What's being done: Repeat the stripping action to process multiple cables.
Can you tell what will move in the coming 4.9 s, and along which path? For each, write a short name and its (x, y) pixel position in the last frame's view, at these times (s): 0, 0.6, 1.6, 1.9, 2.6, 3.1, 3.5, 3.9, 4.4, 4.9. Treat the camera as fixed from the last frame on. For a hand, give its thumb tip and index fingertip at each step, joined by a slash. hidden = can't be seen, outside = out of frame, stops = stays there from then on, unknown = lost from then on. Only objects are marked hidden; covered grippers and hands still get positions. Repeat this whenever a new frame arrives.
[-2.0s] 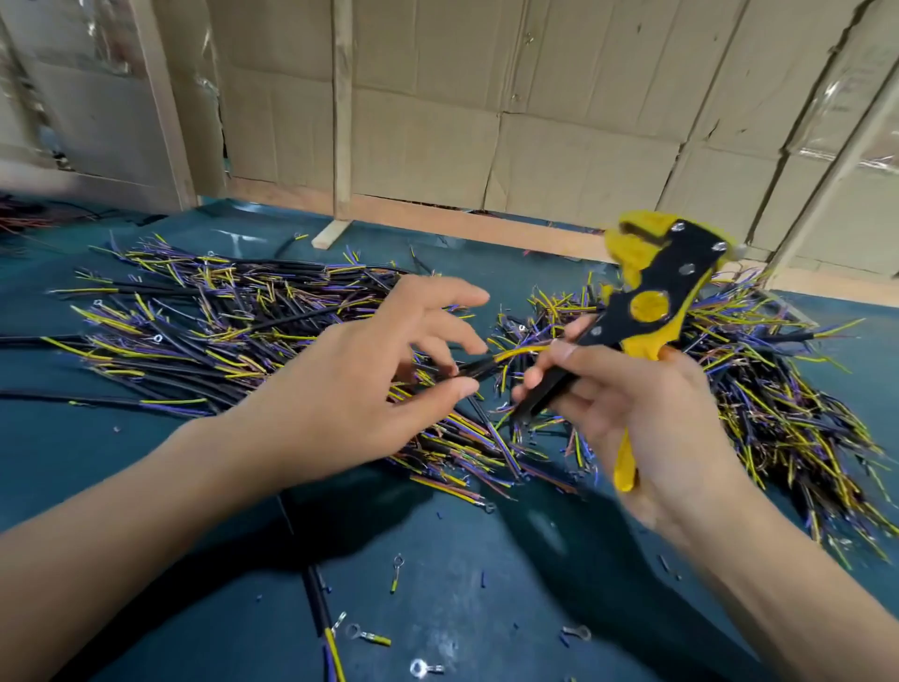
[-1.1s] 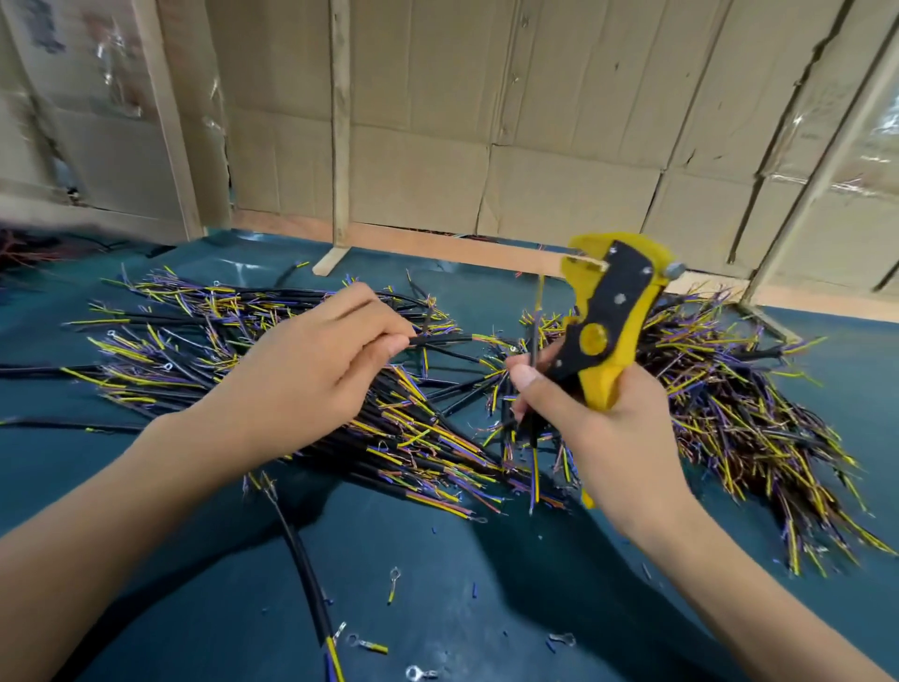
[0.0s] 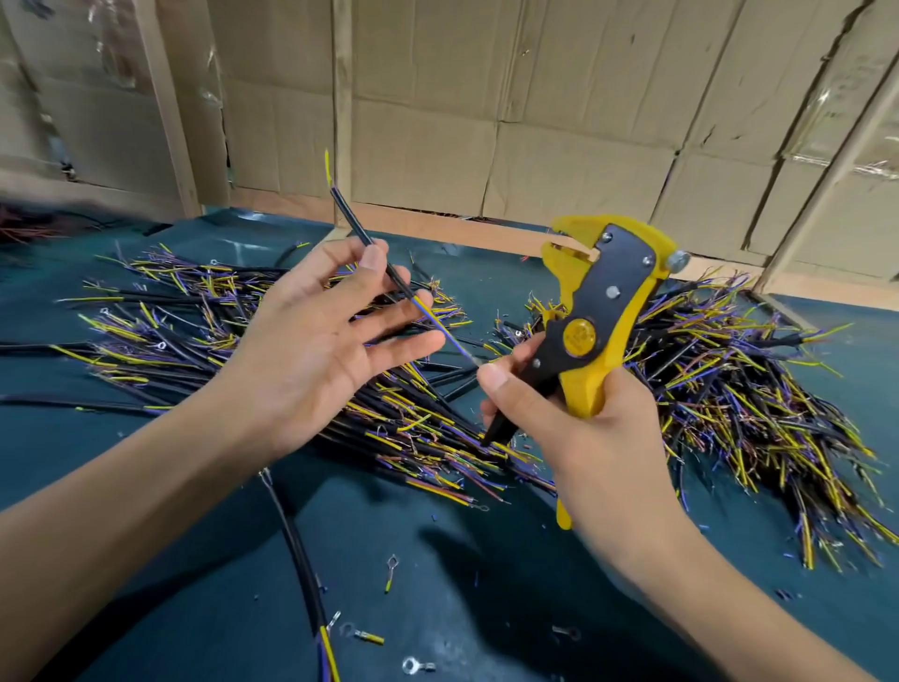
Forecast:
yellow and black wire stripper: (579, 337) (648, 324) (642, 318) (680, 307) (651, 321) (652, 320) (638, 324) (615, 326) (592, 339) (546, 376)
short black cable with ring terminal: (385, 267) (401, 301) (406, 298) (406, 298) (406, 298) (406, 298) (406, 298) hidden hidden hidden
short black cable with colored wires: hidden hidden (461, 427) (476, 389) (457, 371) (446, 379) (439, 404) (440, 382) (419, 370) (388, 316)
left hand: (384, 257)/(390, 258) (366, 296)/(385, 308) (462, 421)/(485, 415) (466, 381)/(478, 380) (492, 373)/(508, 378) (486, 369)/(506, 362) (484, 367)/(489, 361) (469, 340)/(473, 337) (442, 315)/(452, 333) (402, 261)/(418, 276)
right hand: (494, 372)/(514, 372) (555, 355)/(568, 346) (558, 352)/(565, 352) (585, 337)/(608, 333) (530, 359)/(552, 338) (542, 351)/(555, 326) (530, 362)/(541, 338) (505, 375)/(522, 345) (506, 381)/(502, 367) (487, 432)/(463, 428)

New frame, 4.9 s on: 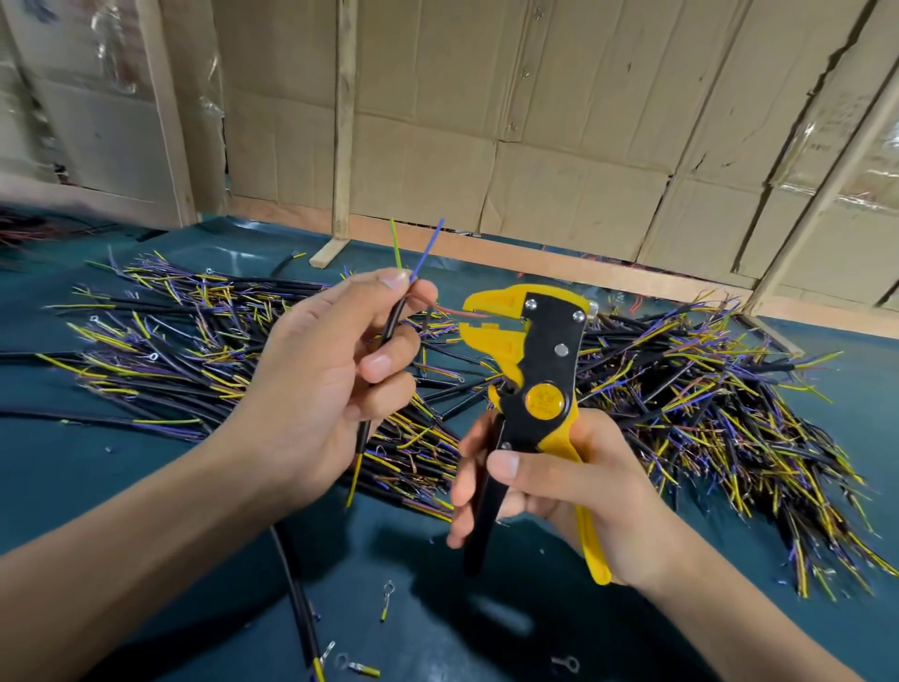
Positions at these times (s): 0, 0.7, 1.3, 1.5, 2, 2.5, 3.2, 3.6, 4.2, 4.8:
yellow and black wire stripper: (544, 402) (574, 370) (562, 393) (557, 398) (573, 374) (678, 326) (837, 317) (845, 322) (626, 360) (620, 358)
short black cable with colored wires: (386, 337) (374, 317) (383, 333) (383, 336) (390, 340) (497, 350) (641, 349) hidden hidden hidden
short black cable with colored wires: hidden hidden hidden hidden hidden hidden hidden (489, 401) (403, 303) (385, 301)
left hand: (402, 283)/(418, 298) (413, 295)/(420, 302) (423, 325)/(425, 340) (423, 329)/(421, 346) (435, 329)/(434, 337) (442, 376)/(451, 326) (472, 424)/(494, 399) (513, 402)/(520, 396) (382, 274)/(373, 273) (457, 334)/(442, 305)
right hand: (484, 458)/(459, 453) (535, 429)/(483, 427) (517, 459)/(493, 458) (515, 464)/(487, 461) (512, 405)/(475, 418) (581, 355)/(590, 352) (724, 304)/(748, 299) (718, 320)/(726, 326) (510, 406)/(536, 384) (520, 391)/(526, 376)

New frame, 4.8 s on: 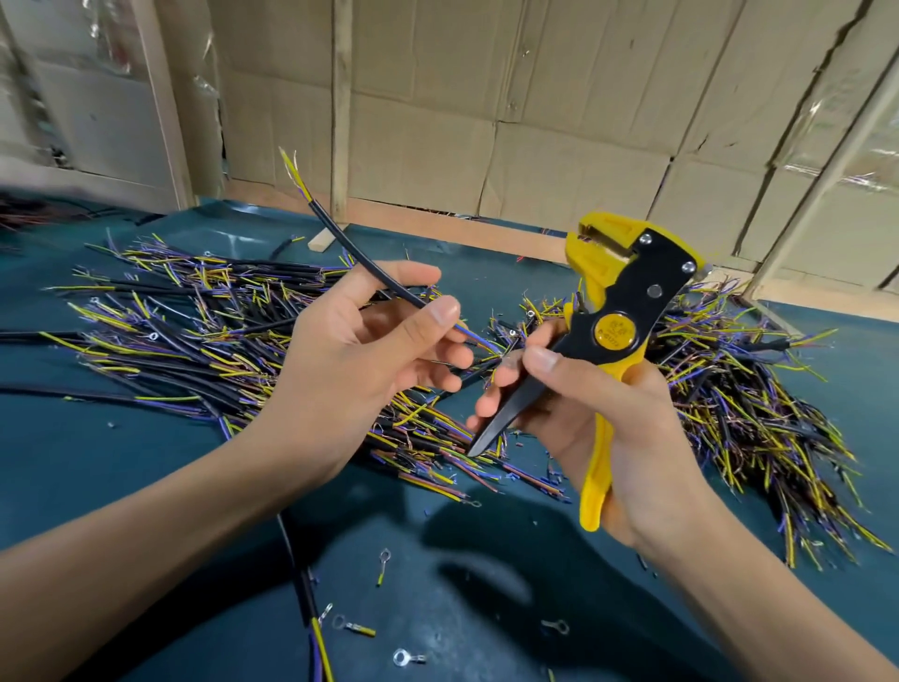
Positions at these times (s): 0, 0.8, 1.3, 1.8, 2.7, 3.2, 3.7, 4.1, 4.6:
yellow and black wire stripper: (614, 332) (689, 316) (654, 275) (599, 199) (596, 357) (675, 333) (604, 362) (624, 350) (633, 342)
short black cable with colored wires: (382, 277) (490, 288) (472, 283) (437, 216) hidden hidden hidden hidden hidden
short black cable with colored wires: hidden hidden hidden hidden (432, 401) (496, 321) hidden hidden hidden
short black cable with colored wires: hidden hidden hidden hidden hidden (391, 374) (405, 285) (417, 294) (421, 327)
left hand: (453, 309)/(439, 282) (412, 333)/(428, 289) (412, 396)/(421, 396) (454, 408)/(446, 402) (474, 431)/(475, 372) (434, 350)/(448, 360) (435, 304)/(441, 313) (484, 365)/(483, 328) (469, 395)/(492, 374)
right hand: (516, 365)/(522, 351) (576, 330)/(605, 315) (551, 301)/(579, 281) (504, 227)/(531, 213) (508, 403)/(521, 380) (595, 322)/(590, 341) (518, 379)/(518, 375) (519, 391)/(540, 367) (534, 376)/(547, 355)

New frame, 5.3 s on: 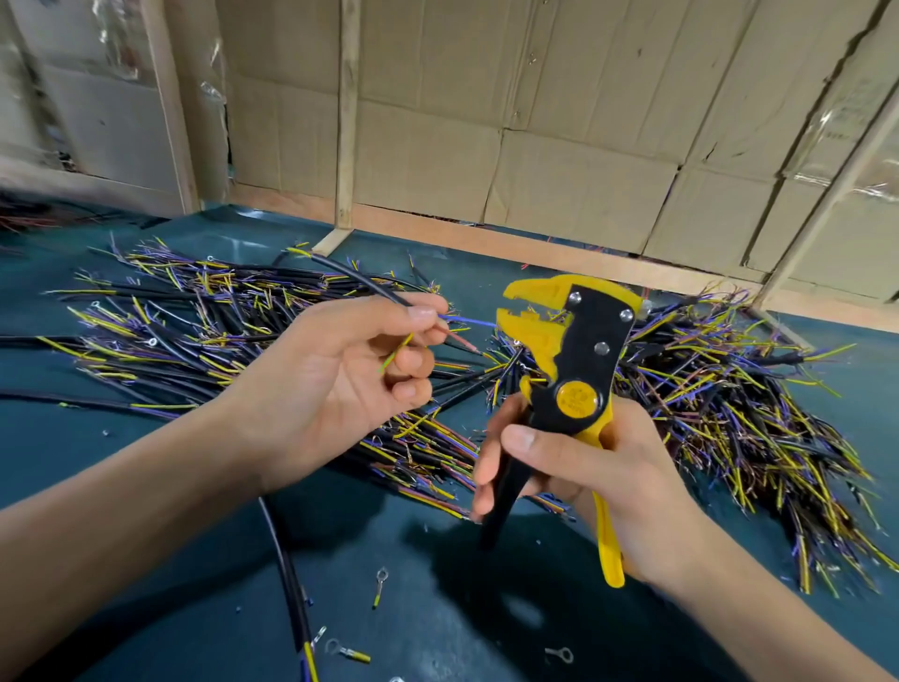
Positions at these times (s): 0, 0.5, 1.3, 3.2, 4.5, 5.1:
yellow and black wire stripper: (576, 399) (561, 420) (556, 425) (823, 314) (600, 377) (582, 388)
short black cable with colored wires: (377, 288) (380, 295) (351, 282) hidden hidden hidden
short black cable with colored wires: hidden hidden hidden hidden (428, 328) (442, 410)
left hand: (434, 323)/(446, 314) (442, 335)/(460, 324) (429, 308)/(448, 300) (389, 384)/(409, 380) (367, 267)/(370, 277) (439, 324)/(438, 300)
right hand: (502, 434)/(491, 442) (497, 450)/(492, 471) (492, 452)/(487, 472) (694, 307)/(694, 304) (499, 416)/(530, 398) (488, 435)/(513, 419)

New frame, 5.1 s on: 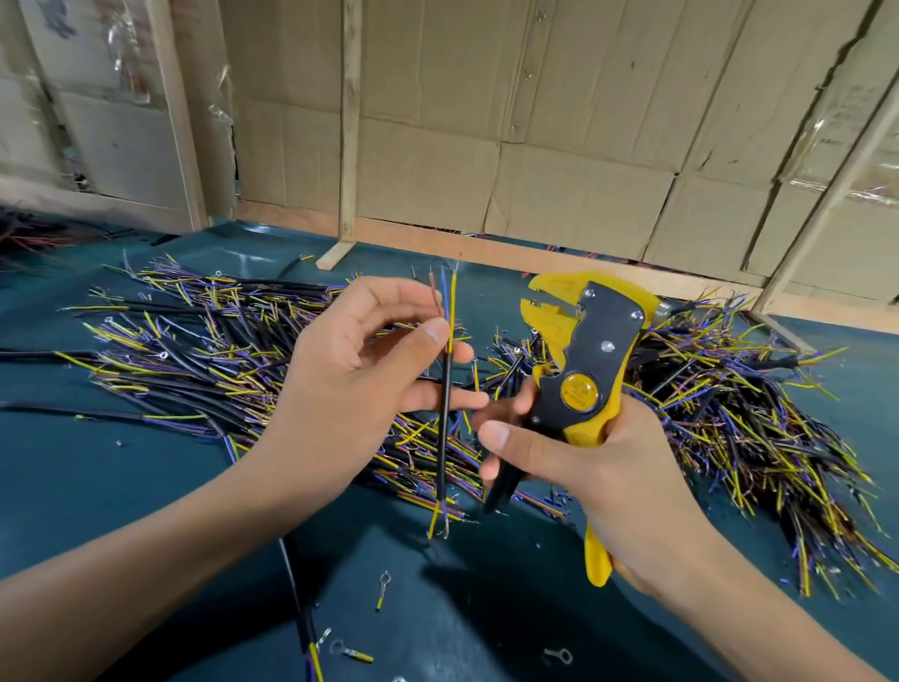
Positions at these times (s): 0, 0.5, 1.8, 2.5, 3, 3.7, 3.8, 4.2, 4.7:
yellow and black wire stripper: (579, 392) (575, 398) (638, 359) (658, 364) (624, 373) (587, 390) (575, 401) (575, 409) (582, 402)
short black cable with colored wires: (444, 415) (480, 426) (486, 428) hidden hidden hidden hidden hidden hidden
short black cable with colored wires: hidden hidden (436, 389) (443, 418) (440, 419) (402, 388) (399, 387) (388, 384) (394, 375)
left hand: (440, 332)/(439, 310) (467, 344)/(455, 286) (453, 383)/(444, 377) (495, 408)/(503, 418) (495, 397)/(494, 410) (457, 340)/(460, 356) (456, 333)/(457, 357) (447, 329)/(450, 340) (441, 332)/(464, 311)
right hand: (488, 439)/(513, 423) (476, 459)/(501, 423) (551, 378)/(568, 380) (540, 393)/(574, 369) (521, 402)/(557, 387) (511, 425)/(509, 417) (498, 437)/(490, 436) (503, 445)/(483, 445) (511, 436)/(486, 438)

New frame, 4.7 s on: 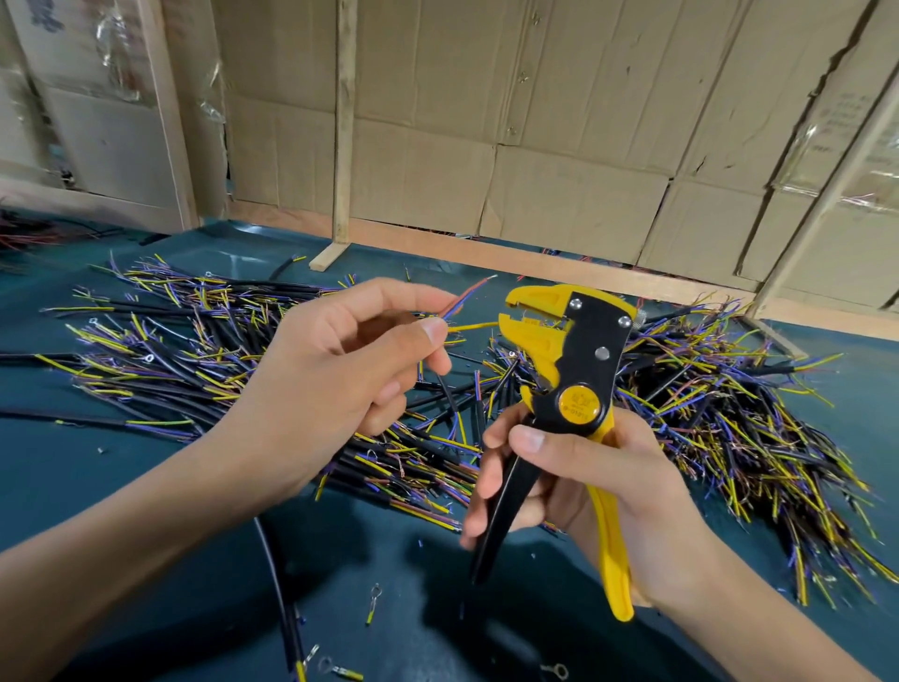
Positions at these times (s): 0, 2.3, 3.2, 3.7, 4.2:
yellow and black wire stripper: (579, 405) (577, 405) (559, 421) (554, 424) (570, 402)
short black cable with colored wires: (386, 377) (395, 373) (370, 347) (377, 360) (405, 381)
left hand: (435, 332)/(459, 312) (407, 342)/(438, 342) (416, 317)/(433, 307) (423, 340)/(435, 326) (459, 381)/(452, 338)
right hand: (506, 441)/(481, 442) (508, 470)/(527, 496) (502, 467)/(486, 471) (497, 481)/(489, 481) (500, 416)/(463, 388)

